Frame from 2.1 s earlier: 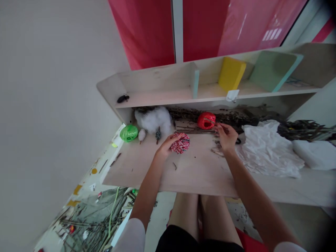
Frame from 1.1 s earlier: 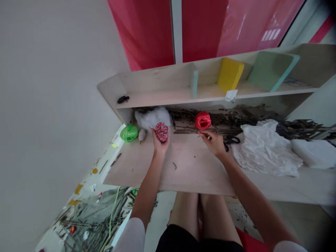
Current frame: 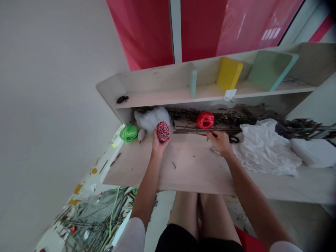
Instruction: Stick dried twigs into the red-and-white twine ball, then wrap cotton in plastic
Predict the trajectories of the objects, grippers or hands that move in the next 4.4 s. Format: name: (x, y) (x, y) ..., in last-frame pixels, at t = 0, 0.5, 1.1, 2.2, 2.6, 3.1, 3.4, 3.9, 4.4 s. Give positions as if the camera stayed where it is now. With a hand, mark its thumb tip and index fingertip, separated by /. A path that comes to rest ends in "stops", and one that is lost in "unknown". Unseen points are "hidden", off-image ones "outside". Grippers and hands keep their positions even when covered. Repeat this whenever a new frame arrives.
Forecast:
red-and-white twine ball: (163, 132) (173, 134) (176, 136) (194, 144) (191, 147) (190, 153) (195, 159) (183, 138) (177, 136)
short dried twig with reddish end: (209, 135) (187, 151) (204, 157) (189, 167) (196, 167) (205, 163) (206, 167) (203, 161) (205, 165)
left hand: (157, 126)/(161, 125) (166, 127)/(171, 124) (175, 128)/(175, 127) (202, 152)/(197, 141) (200, 151)/(195, 142) (192, 140)/(195, 146) (194, 141)/(198, 154) (179, 129)/(182, 127) (176, 128)/(175, 129)
right hand: (208, 133)/(207, 140) (192, 138)/(191, 137) (189, 140)/(190, 147) (203, 130)/(199, 136) (199, 131)/(199, 136) (198, 132)/(206, 138) (202, 132)/(210, 138) (194, 136)/(197, 142) (186, 146)/(189, 151)

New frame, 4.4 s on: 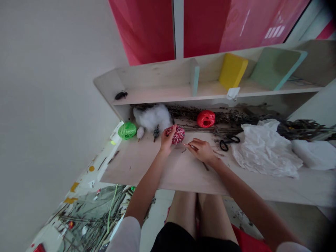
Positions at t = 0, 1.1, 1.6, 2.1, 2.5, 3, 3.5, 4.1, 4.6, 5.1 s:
red-and-white twine ball: (176, 134) (195, 145) (191, 142) (180, 137) (183, 137) (187, 139) (195, 145) (196, 145) (173, 132) (184, 137)
short dried twig with reddish end: (204, 165) (193, 158) (192, 157) (194, 153) (196, 151) (199, 149) (205, 152) (203, 145) (201, 140) (199, 149)
left hand: (176, 126)/(175, 127) (200, 153)/(198, 141) (195, 140)/(190, 132) (179, 128)/(179, 128) (190, 136)/(182, 130) (191, 145)/(188, 132) (199, 151)/(198, 141) (201, 150)/(192, 132) (169, 124)/(170, 122) (189, 138)/(180, 130)
right hand: (186, 145)/(189, 150) (198, 134)/(201, 141) (197, 133)/(199, 138) (188, 143)/(189, 148) (191, 139)/(191, 145) (195, 137)/(195, 146) (201, 132)/(204, 140) (198, 132)/(199, 138) (192, 139)/(192, 144) (194, 137)/(191, 146)

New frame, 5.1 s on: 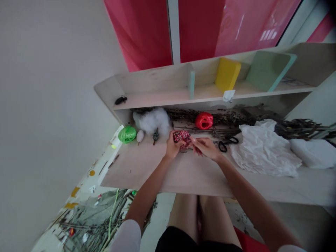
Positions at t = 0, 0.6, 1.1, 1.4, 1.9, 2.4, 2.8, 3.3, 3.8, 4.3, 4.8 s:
red-and-white twine ball: (183, 139) (193, 148) (198, 152) (183, 139) (174, 136) (170, 136) (191, 146) (194, 150) (176, 136) (173, 137) (185, 140)
short dried twig with reddish end: (197, 150) (206, 144) (198, 151) (194, 153) (193, 151) (194, 151) (196, 147) (200, 142) (193, 148) (191, 143) hidden
left hand: (187, 141)/(179, 132) (201, 157)/(195, 141) (204, 163)/(196, 143) (183, 135)/(178, 131) (171, 129)/(171, 130) (163, 128)/(167, 128) (197, 153)/(191, 140) (201, 158)/(197, 145) (173, 129)/(173, 129) (168, 129)/(169, 130) (193, 146)/(182, 132)
right hand: (192, 139)/(190, 148) (201, 133)/(201, 136) (197, 135)/(196, 137) (192, 138)/(193, 141) (188, 145)/(190, 148) (193, 140)/(192, 143) (193, 141)/(196, 149) (196, 136)/(197, 140) (190, 141)/(191, 146) (188, 143)/(190, 148) (193, 138)/(195, 147)

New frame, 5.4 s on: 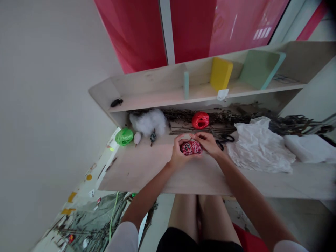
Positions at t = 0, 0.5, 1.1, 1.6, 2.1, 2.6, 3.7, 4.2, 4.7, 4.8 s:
red-and-white twine ball: (191, 148) (167, 137) (171, 139) (164, 137) (177, 143) (187, 150) (184, 151) (173, 141) (167, 139) (168, 139)
short dried twig with reddish end: hidden (197, 140) (195, 145) (194, 145) (196, 147) hidden hidden (190, 150) (193, 153) (191, 152)
left hand: (200, 156)/(185, 136) (161, 129)/(166, 128) (166, 129)/(170, 130) (158, 129)/(163, 130) (176, 133)/(174, 134) (193, 148)/(188, 142) (187, 141)/(179, 131) (169, 131)/(167, 132) (162, 130)/(163, 129) (162, 130)/(164, 128)
right hand: (192, 137)/(193, 140) (189, 139)/(191, 143) (185, 147)/(188, 150) (197, 133)/(199, 138) (185, 153)/(189, 155) (192, 142)/(192, 144) (190, 137)/(191, 141) (183, 149)/(184, 151) (186, 143)/(187, 148) (189, 139)/(190, 145)

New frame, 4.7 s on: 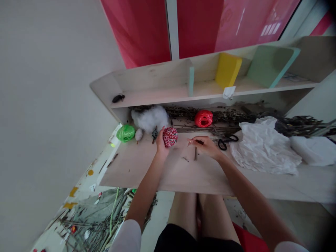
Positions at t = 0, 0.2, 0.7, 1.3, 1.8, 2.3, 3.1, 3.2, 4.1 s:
red-and-white twine ball: (170, 137) (170, 137) (175, 139) (180, 141) (189, 142) (188, 138) (183, 136) (186, 139) (189, 138)
short dried twig with reddish end: (196, 152) (194, 150) (195, 153) (196, 157) (195, 157) (190, 155) (194, 143) (192, 144) hidden
right hand: (189, 141)/(190, 147) (192, 138)/(193, 144) (190, 143)/(192, 149) (188, 151)/(190, 156) (191, 136)/(197, 147) (195, 132)/(190, 140) (196, 132)/(197, 140) (193, 137)/(195, 144) (195, 133)/(198, 141)

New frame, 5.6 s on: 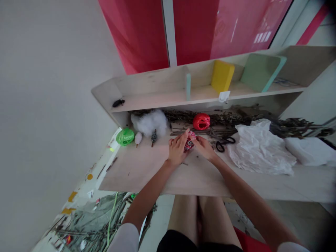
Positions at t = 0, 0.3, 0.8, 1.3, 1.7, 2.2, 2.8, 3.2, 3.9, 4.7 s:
red-and-white twine ball: (190, 141) (189, 140) (188, 140) (185, 142) (188, 143) (188, 142) (182, 140) (186, 144) (183, 141) (177, 135)
short dried twig with reddish end: hidden hidden hidden (194, 142) (195, 145) (196, 149) (197, 155) (211, 161) (211, 148) (192, 155)
left hand: (189, 148)/(187, 132) (192, 149)/(186, 130) (190, 143)/(188, 135) (192, 152)/(184, 131) (189, 149)/(187, 131) (183, 138)/(171, 125) (187, 140)/(178, 132) (192, 151)/(185, 135) (183, 137)/(180, 136) (171, 130)/(175, 129)
right hand: (191, 138)/(192, 144) (192, 136)/(193, 143) (194, 135)/(193, 143) (195, 134)/(195, 145) (185, 144)/(193, 151) (193, 136)/(195, 143) (191, 136)/(196, 146) (192, 135)/(196, 143) (187, 142)/(189, 149) (186, 144)/(189, 150)

